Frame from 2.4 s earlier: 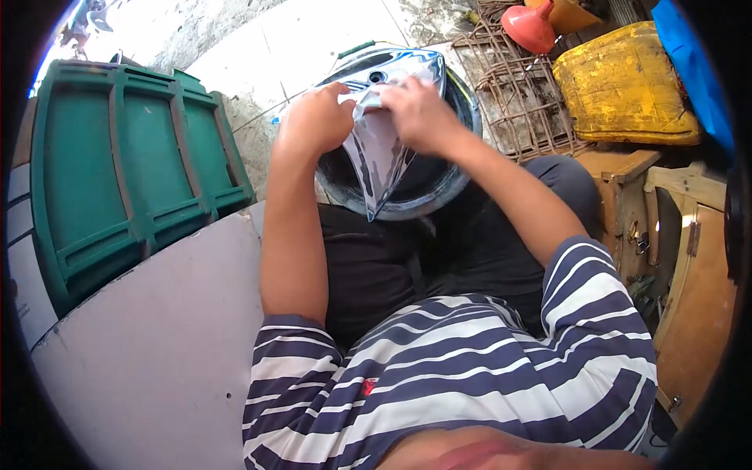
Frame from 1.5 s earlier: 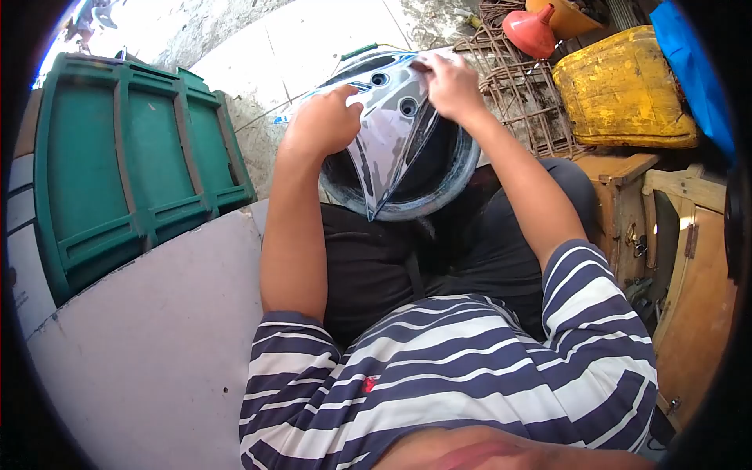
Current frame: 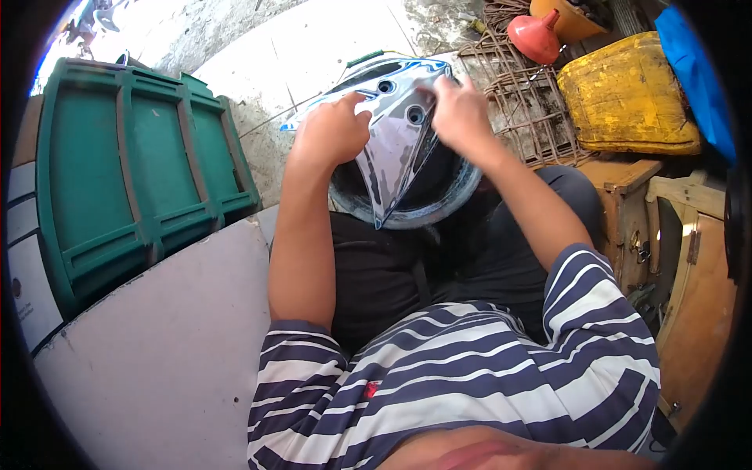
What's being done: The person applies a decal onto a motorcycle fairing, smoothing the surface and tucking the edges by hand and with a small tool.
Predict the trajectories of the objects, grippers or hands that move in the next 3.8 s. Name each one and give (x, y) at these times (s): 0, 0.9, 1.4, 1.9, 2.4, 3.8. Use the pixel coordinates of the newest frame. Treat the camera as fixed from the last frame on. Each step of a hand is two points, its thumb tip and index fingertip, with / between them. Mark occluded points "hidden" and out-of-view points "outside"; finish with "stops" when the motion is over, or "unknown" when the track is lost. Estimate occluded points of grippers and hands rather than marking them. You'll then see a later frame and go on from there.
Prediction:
small folded gray sandpaper piece: (429, 88) (416, 105) (433, 102) (448, 94) (434, 113) (436, 106)
right hand: (442, 98)/(439, 91) (425, 121)/(433, 101) (426, 128)/(442, 98) (449, 102)/(447, 89) (430, 108)/(432, 101) (435, 105)/(432, 100)

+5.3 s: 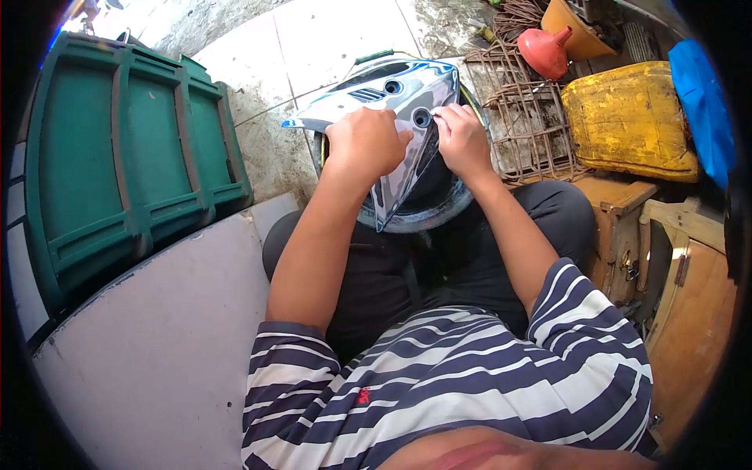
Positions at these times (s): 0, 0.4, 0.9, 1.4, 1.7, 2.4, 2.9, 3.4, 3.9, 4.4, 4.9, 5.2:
small folded gray sandpaper piece: (438, 119) (442, 111) (436, 122) (446, 108) (447, 107) (438, 117) (434, 118) (459, 105) (449, 107) (443, 110) (439, 111) (448, 107)
right hand: (438, 118)/(435, 113) (441, 109)/(438, 105) (436, 122)/(432, 116) (445, 105)/(441, 100) (444, 103)/(443, 100) (436, 111)/(435, 106) (434, 116)/(435, 111) (452, 104)/(451, 102) (447, 103)/(447, 100) (445, 104)/(443, 100) (441, 107)/(440, 104) (449, 102)/(447, 100)

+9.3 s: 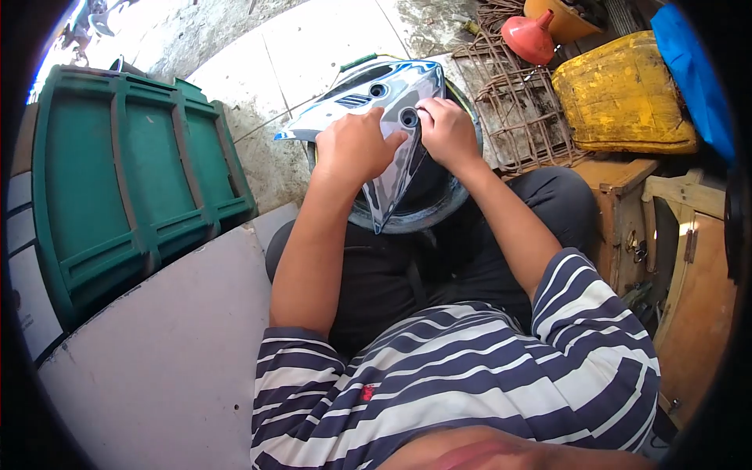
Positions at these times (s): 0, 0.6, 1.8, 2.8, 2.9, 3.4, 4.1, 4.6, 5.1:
small folded gray sandpaper piece: (423, 114) (425, 113) (436, 104) (427, 111) (430, 105) (423, 112) (429, 107) (435, 103) (428, 108)
right hand: (422, 110)/(420, 108) (426, 108)/(424, 105) (434, 101)/(432, 99) (428, 107)/(426, 104) (432, 102)/(430, 100) (425, 107)/(422, 104) (427, 105)/(424, 101) stops

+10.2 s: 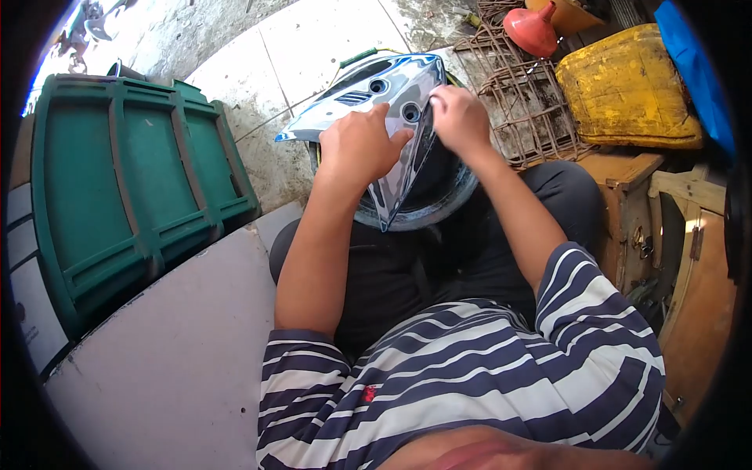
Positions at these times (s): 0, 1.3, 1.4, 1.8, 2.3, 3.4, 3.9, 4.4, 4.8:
small folded gray sandpaper piece: (436, 101) (428, 101) (439, 97) (421, 110) (435, 98) (436, 98) (426, 105) (423, 109) (437, 97)
right hand: (436, 97)/(433, 95) (428, 100)/(427, 97) (434, 95)/(434, 93) (419, 106)/(418, 103) (432, 95)/(432, 94) (435, 95)/(434, 95) (427, 100)/(427, 100) (425, 101)/(425, 100) (434, 94)/(434, 95)

